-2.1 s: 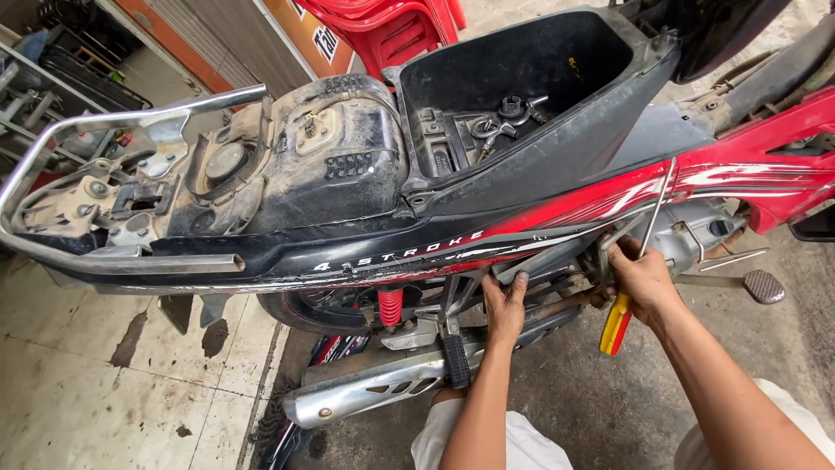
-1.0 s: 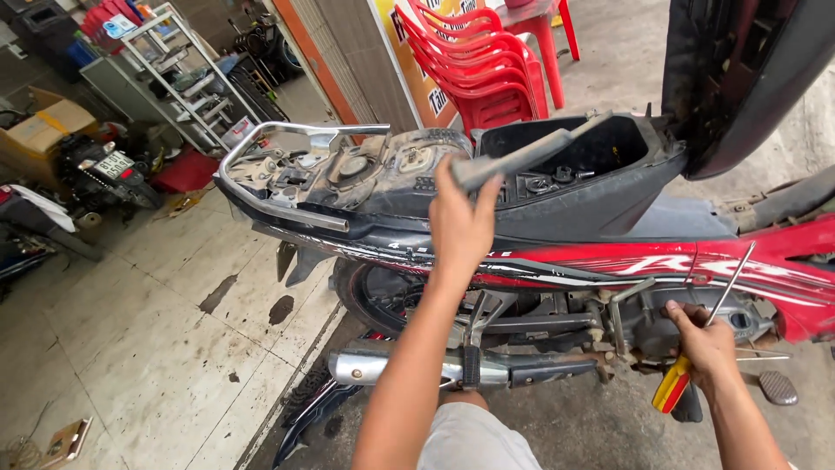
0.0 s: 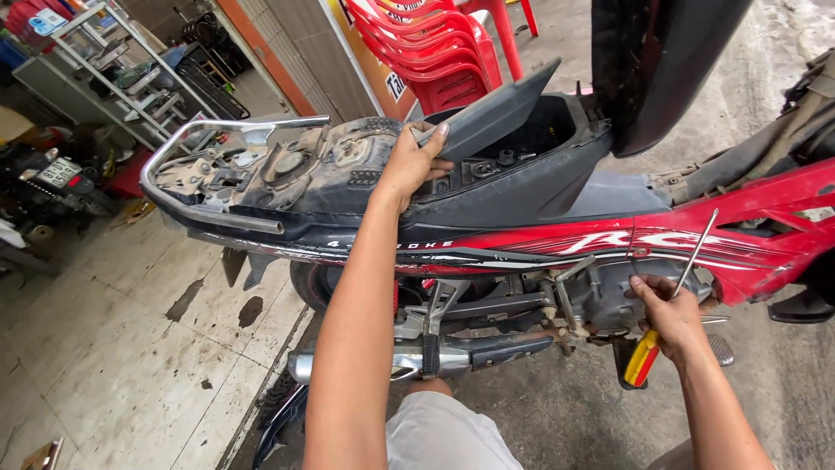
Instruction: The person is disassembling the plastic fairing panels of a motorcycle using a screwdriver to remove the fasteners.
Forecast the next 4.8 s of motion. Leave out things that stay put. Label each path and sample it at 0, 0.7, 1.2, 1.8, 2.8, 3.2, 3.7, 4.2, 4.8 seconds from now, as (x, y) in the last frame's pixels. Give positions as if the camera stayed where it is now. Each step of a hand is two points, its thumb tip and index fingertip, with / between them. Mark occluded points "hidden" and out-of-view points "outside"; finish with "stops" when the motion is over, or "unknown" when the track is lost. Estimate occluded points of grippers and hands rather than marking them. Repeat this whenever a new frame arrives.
yellow and red screwdriver: (661, 317) (655, 321) (652, 324) (652, 332) (702, 367) (698, 366) (708, 362) (709, 371) (683, 369)
dark grey plastic cover panel: (489, 117) (467, 99) (469, 107) hidden hidden hidden hidden hidden hidden
left hand: (444, 124)/(435, 131) (407, 113)/(419, 127) (408, 116)/(409, 120) (414, 132)/(398, 112) (652, 265)/(646, 256) (662, 264)/(656, 256) (666, 271)/(650, 254) (670, 286)/(655, 260) (661, 287)/(647, 262)
right hand: (632, 279)/(631, 284) (626, 284)/(627, 286) (619, 288)/(623, 289) (622, 285)/(624, 293) (673, 338)/(674, 357) (662, 342)/(659, 338) (688, 400)/(674, 383) (708, 401)/(704, 399) (669, 377)/(694, 366)

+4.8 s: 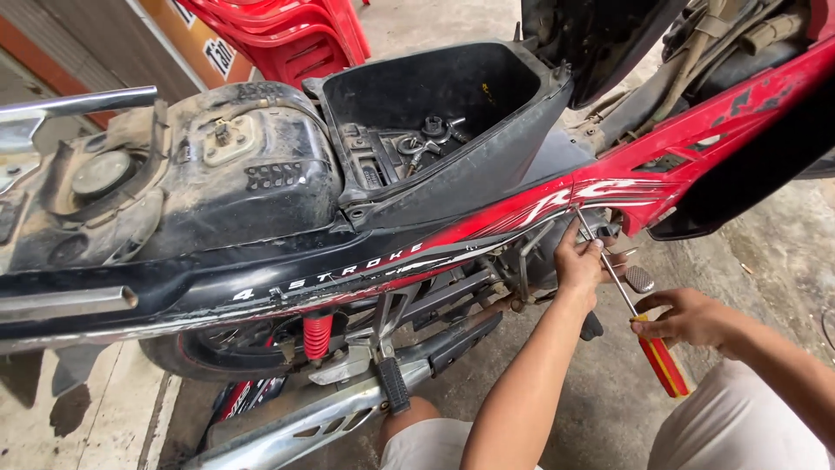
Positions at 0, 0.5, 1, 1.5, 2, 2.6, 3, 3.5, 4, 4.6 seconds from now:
yellow and red screwdriver: (634, 315) (654, 302) (641, 294) (648, 298) (639, 302) (640, 304) (633, 306) (629, 310) (646, 308) (633, 310)
left hand: (598, 243)/(573, 221) (606, 238)/(581, 217) (599, 234)/(578, 211) (590, 227)/(577, 212) (586, 223)/(576, 212) (585, 216)/(576, 214) (581, 217)/(580, 213) (577, 214)/(579, 214) stops
right hand: (631, 327)/(636, 308) (646, 327)/(651, 319) (659, 352)/(667, 309) (686, 351)/(686, 324) (701, 344)/(656, 345) (680, 352)/(677, 328) (691, 346)/(674, 331) (668, 365)/(653, 342) (682, 370)/(703, 328) (690, 359)/(658, 349)

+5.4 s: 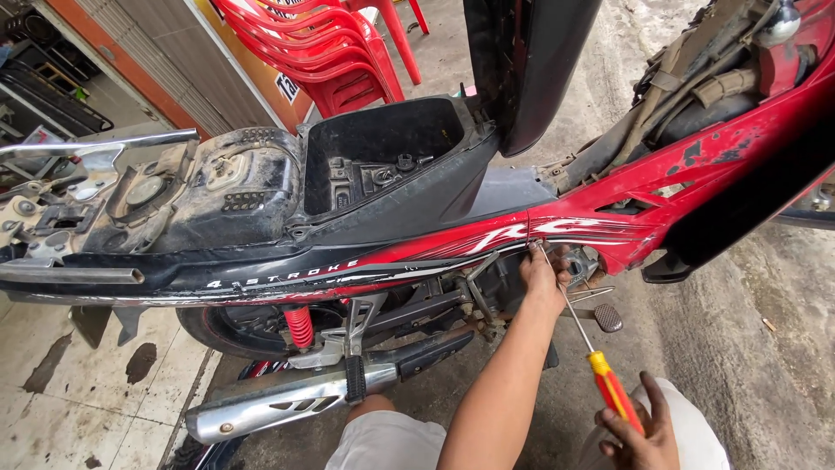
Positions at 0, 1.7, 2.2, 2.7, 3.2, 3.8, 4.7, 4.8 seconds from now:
yellow and red screwdriver: (590, 346) hidden hidden hidden hidden (736, 353) (713, 356) (712, 353)
small metal screw: (538, 244) hidden (402, 142) hidden hidden hidden hidden hidden
left hand: (532, 243)/(547, 245) (555, 261)/(557, 258) (413, 151)/(405, 151) (396, 152)/(387, 142) (427, 153)/(408, 176) (469, 158)/(436, 157) (666, 284)/(635, 276) (659, 286)/(631, 272)

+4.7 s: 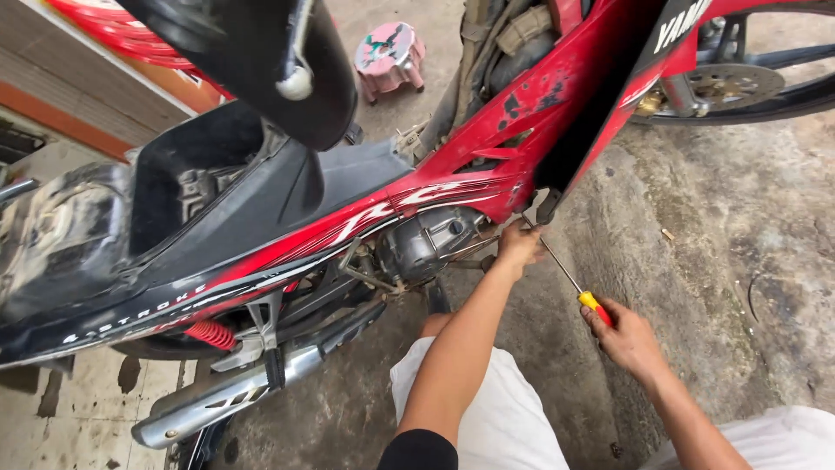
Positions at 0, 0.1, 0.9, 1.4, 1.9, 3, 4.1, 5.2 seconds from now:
left hand: (542, 225)/(522, 219) (539, 228)/(520, 215) (538, 227)/(525, 217) (544, 231)/(529, 216) (541, 231)/(528, 217) (537, 225)/(528, 214) (538, 217)/(536, 218) (539, 220)/(539, 218)
right hand: (589, 305)/(596, 299) (584, 308)/(592, 301) (572, 319)/(573, 308) (608, 304)/(607, 290) (597, 317)/(605, 292) (612, 325)/(609, 307) (555, 277)/(559, 280) (562, 269)/(553, 266)

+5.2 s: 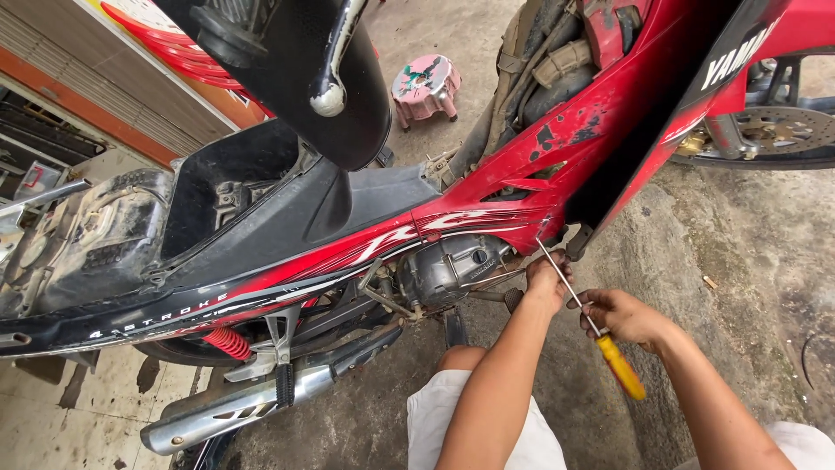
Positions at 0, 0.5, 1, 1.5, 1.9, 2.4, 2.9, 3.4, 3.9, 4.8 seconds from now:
yellow and red screwdriver: (595, 329) (609, 331) (615, 314) (610, 314) (589, 308) (527, 292) (470, 126) (473, 58) (497, 53) (454, 49)
small metal fastener clip: hidden (543, 266) (549, 249) hidden hidden hidden hidden hidden hidden hidden
left hand: (561, 256)/(562, 254) (532, 256)/(544, 240) (547, 235)/(550, 238) (546, 246)/(545, 281) (309, 190)/(299, 191) (212, 178)/(223, 210) (218, 186)/(213, 190) (412, 164)/(397, 138) (476, 110)/(477, 85) (427, 90)/(426, 81)
right hand: (583, 309)/(574, 306) (595, 312)/(582, 317) (604, 299)/(589, 300) (599, 298)/(584, 303) (582, 308)/(574, 309) (528, 297)/(523, 287) (467, 92)/(484, 73) outside outside (458, 74)/(460, 48)

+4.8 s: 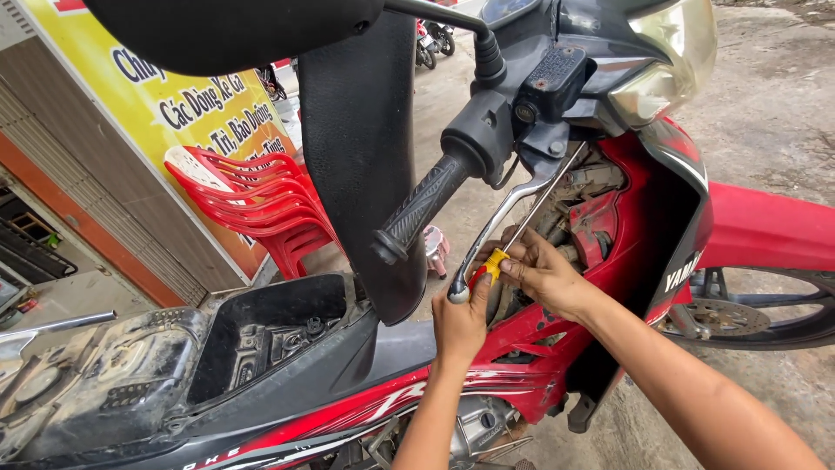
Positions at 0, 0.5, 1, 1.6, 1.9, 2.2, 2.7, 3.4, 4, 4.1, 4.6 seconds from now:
yellow and red screwdriver: (506, 248) (504, 247) (520, 264) (515, 255) (540, 230) (543, 270) (548, 340) (555, 441) outside (546, 468) (575, 469)
left hand: (489, 277)/(483, 268) (471, 265)/(477, 279) (467, 304)/(464, 295) (453, 295)/(474, 304) (550, 202)/(530, 200) (594, 156)/(581, 165) (604, 145)/(596, 152) (597, 141)/(592, 147) (573, 170)/(583, 162) (568, 187)/(575, 183) (562, 314)/(540, 303)
right hand: (505, 265)/(505, 246) (494, 255)/(504, 240) (489, 259)/(508, 256) (520, 246)/(514, 236) (516, 249)/(525, 241) (527, 243)/(525, 235) (520, 254)/(524, 257) (541, 423)/(529, 415) (527, 451)/(521, 446) (530, 443)/(520, 440) (575, 442)/(561, 455)

